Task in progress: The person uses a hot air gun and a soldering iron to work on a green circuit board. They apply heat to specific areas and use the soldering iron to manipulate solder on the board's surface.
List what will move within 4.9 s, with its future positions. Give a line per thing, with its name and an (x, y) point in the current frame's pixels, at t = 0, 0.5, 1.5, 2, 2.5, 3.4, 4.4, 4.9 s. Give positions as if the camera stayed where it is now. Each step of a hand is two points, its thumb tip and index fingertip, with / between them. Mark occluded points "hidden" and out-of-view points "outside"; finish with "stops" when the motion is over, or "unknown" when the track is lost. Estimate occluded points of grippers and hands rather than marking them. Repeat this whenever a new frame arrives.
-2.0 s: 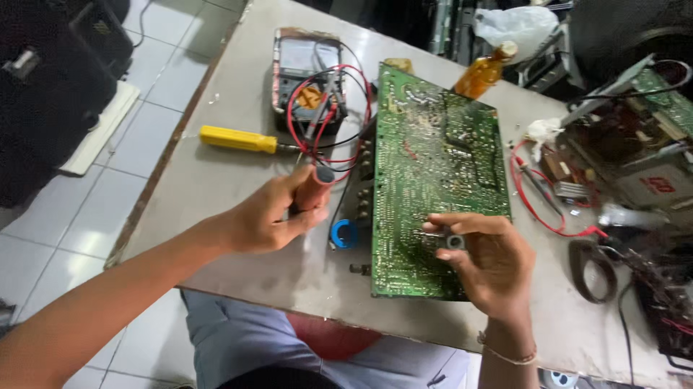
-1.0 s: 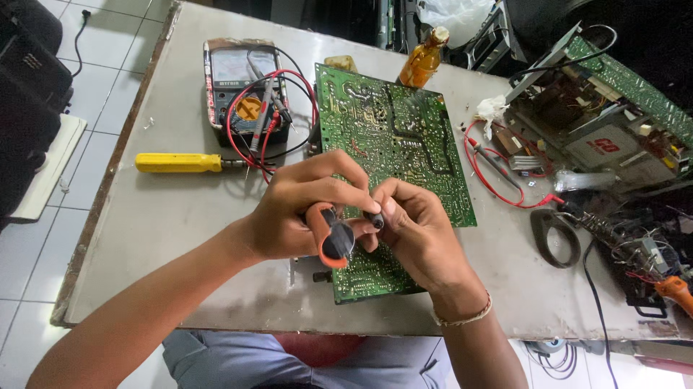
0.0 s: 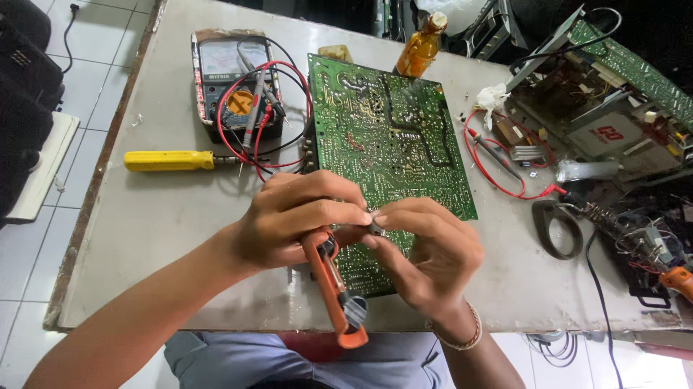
red and black desoldering pump: (323, 259) (324, 257) (328, 257) (275, 147) (313, 179) (274, 121) (274, 135) (246, 143)
dark pump nozzle tip: (375, 227) (369, 229) (371, 243) hidden hidden hidden hidden hidden
left hand: (364, 233)/(365, 220) (361, 235)/(362, 218) (365, 267)/(345, 240) (254, 100)/(287, 135) (318, 125)/(334, 154) (256, 115)/(285, 147) (274, 104)/(287, 73) (237, 105)/(223, 9)
right hand: (369, 235)/(380, 222) (368, 250)/(381, 237) (362, 254)/(377, 250) (372, 216)/(362, 221) (328, 148)/(316, 124) (283, 214)/(299, 204) (304, 200)/(295, 198) (301, 207)/(298, 198)

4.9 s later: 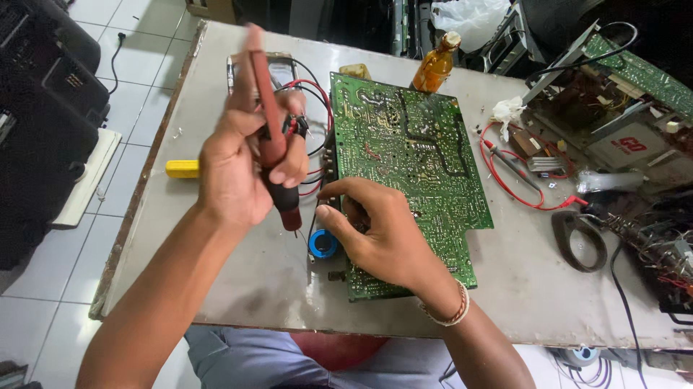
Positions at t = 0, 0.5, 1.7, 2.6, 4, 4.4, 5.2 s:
red and black desoldering pump: (274, 151) (271, 128) (376, 91) (403, 81) (391, 88) (391, 99) (319, 61)
dark pump nozzle tip: hidden (362, 200) (442, 159) (440, 168) (404, 192) (412, 211) (335, 121)
left hand: (267, 118)/(258, 38) (263, 103)/(279, 60) (360, 47)/(369, 63) outside/(399, 73) outside/(368, 91) (392, 49)/(398, 10) (323, 33)/(329, 27)
right hand: (321, 210)/(318, 203) (359, 206)/(329, 174) (423, 163)/(444, 151) (420, 169)/(445, 167) (398, 192)/(413, 180) (404, 202)/(416, 177) outside

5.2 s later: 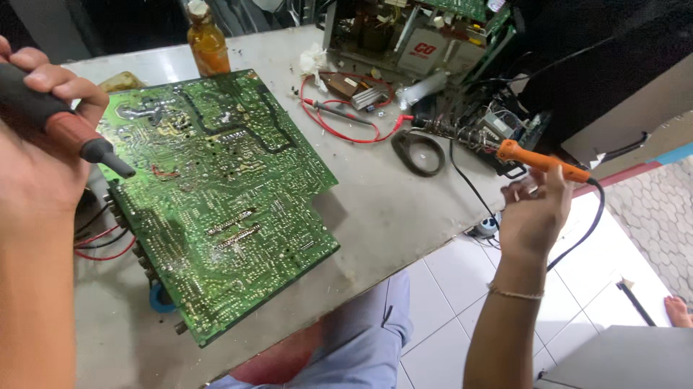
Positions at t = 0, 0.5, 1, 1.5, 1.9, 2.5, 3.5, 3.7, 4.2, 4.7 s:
red and black desoldering pump: (22, 99) (85, 104) (89, 113) outside outside (3, 110) (22, 115) (13, 118) outside outside
dark pump nozzle tip: (106, 158) (164, 173) (164, 178) (128, 143) (143, 147) (155, 151) (169, 159) (161, 160) outside outside
orange-handled soldering iron: (513, 151) (543, 155) (621, 185) (302, 214) (307, 213) (308, 209) (324, 211) (315, 208) (368, 185) (348, 192)
left hand: outside/(2, 52) (61, 72)/(83, 67) (76, 79)/(88, 81) outside outside outside outside outside unknown
right hand: (552, 166)/(547, 170) (602, 164)/(589, 158) (660, 242)/(621, 204) (376, 210)/(406, 192) (380, 215)/(394, 202) (382, 213)/(395, 198) (382, 215)/(395, 203) (374, 212)/(386, 199) (413, 192)/(414, 185) (395, 193)/(399, 186)

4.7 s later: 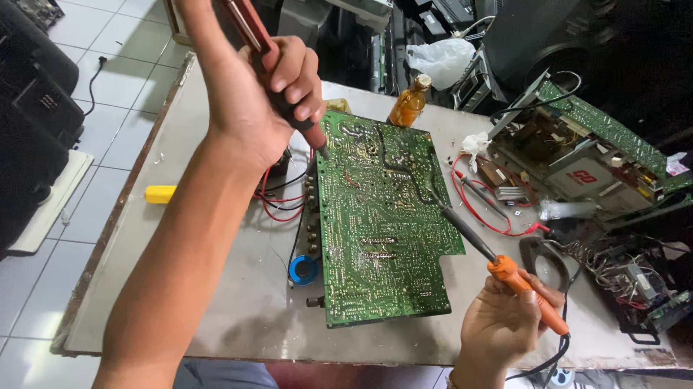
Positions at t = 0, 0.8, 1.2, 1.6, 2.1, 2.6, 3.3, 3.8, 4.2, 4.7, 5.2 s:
red and black desoldering pump: (277, 76) (312, 70) (302, 88) (294, 86) (300, 71) (269, 84) (265, 63) (280, 83) (305, 74) (331, 88) (335, 95)
dark pump nozzle tip: (324, 151) (329, 175) (329, 168) (324, 181) (334, 159) (318, 165) (296, 155) (300, 162) (332, 166) (364, 181) (380, 181)
orange-handled soldering iron: (504, 269) (494, 269) (500, 271) (500, 271) (501, 272) (501, 271) (658, 368) outside (692, 338) (659, 316) (659, 316)
left hand: outside/(261, 86) (309, 33)/(332, 29) outside/(296, 102) (269, 10)/(275, 50) (279, 20)/(291, 44) outside/(238, 68) (261, 14)/(266, 22) (276, 47)/(289, 41) (289, 31)/(309, 27) (319, 49)/(338, 39) (319, 58)/(333, 48)
right hand: (528, 291)/(534, 287) (521, 292)/(528, 287) (526, 295)/(532, 289) (527, 291)/(534, 287) (530, 296)/(534, 290) (528, 292)/(533, 286) outside outside outside (540, 308)/(556, 311) (378, 194)/(384, 193)

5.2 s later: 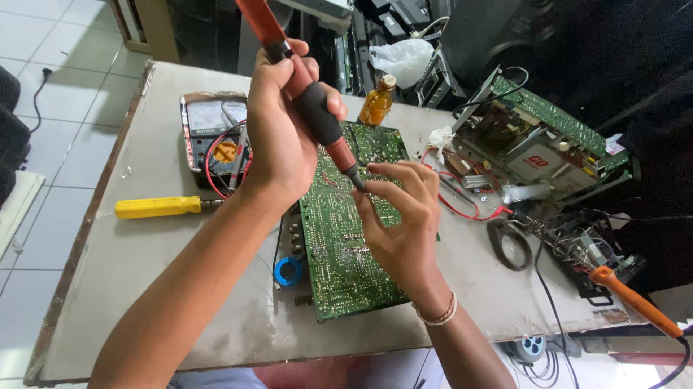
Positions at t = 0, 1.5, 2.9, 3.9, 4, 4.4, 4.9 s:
red and black desoldering pump: (307, 99) (277, 194) (270, 194) (261, 191) (262, 191) (270, 190) (310, 199)
dark pump nozzle tip: (356, 178) (228, 265) (232, 266) (222, 261) (226, 262) (234, 261) hidden
orange-handled soldering iron: (603, 277) (605, 280) (643, 314) (605, 275) (601, 271) (482, 186) (500, 187)
left hand: (290, 64)/(302, 55) (316, 207)/(287, 182) (312, 204)/(288, 184) (300, 198)/(287, 182) (301, 198)/(285, 184) (309, 196)/(289, 181) (342, 218)/(326, 192)
right hand: (356, 191)/(361, 190) (642, 307)/(651, 316) outside unknown

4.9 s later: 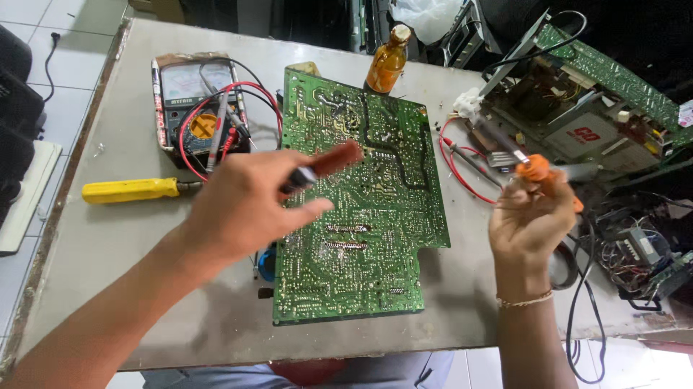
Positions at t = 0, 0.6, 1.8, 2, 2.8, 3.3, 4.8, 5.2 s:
red and black desoldering pump: (290, 184) (344, 129) (248, 183) (251, 183) (233, 175) (212, 163) (265, 133) (311, 154)
dark pump nozzle tip: hidden hidden (201, 265) (203, 267) (177, 259) (189, 253) (294, 216) hidden
orange-handled soldering iron: (533, 169) (545, 171) (438, 220) (436, 221) (418, 220) (419, 222) (419, 223) (429, 222)
green circuit board: (355, 198) (359, 199) (350, 192) (350, 192) (331, 188) (325, 189) stops
left hand: (329, 207)/(311, 174) (341, 143)/(342, 135) (295, 193)/(273, 165) (303, 207)/(274, 171) (280, 195)/(246, 159) (217, 133)/(219, 128) (260, 122)/(287, 130) (309, 172)/(317, 177)
right hand: (550, 175)/(549, 181) (564, 176)/(562, 182) (463, 219)/(458, 214) (463, 221)/(457, 215) (442, 219)/(438, 215) (445, 222)/(438, 215) (444, 222)/(437, 217) (455, 220)/(447, 217)

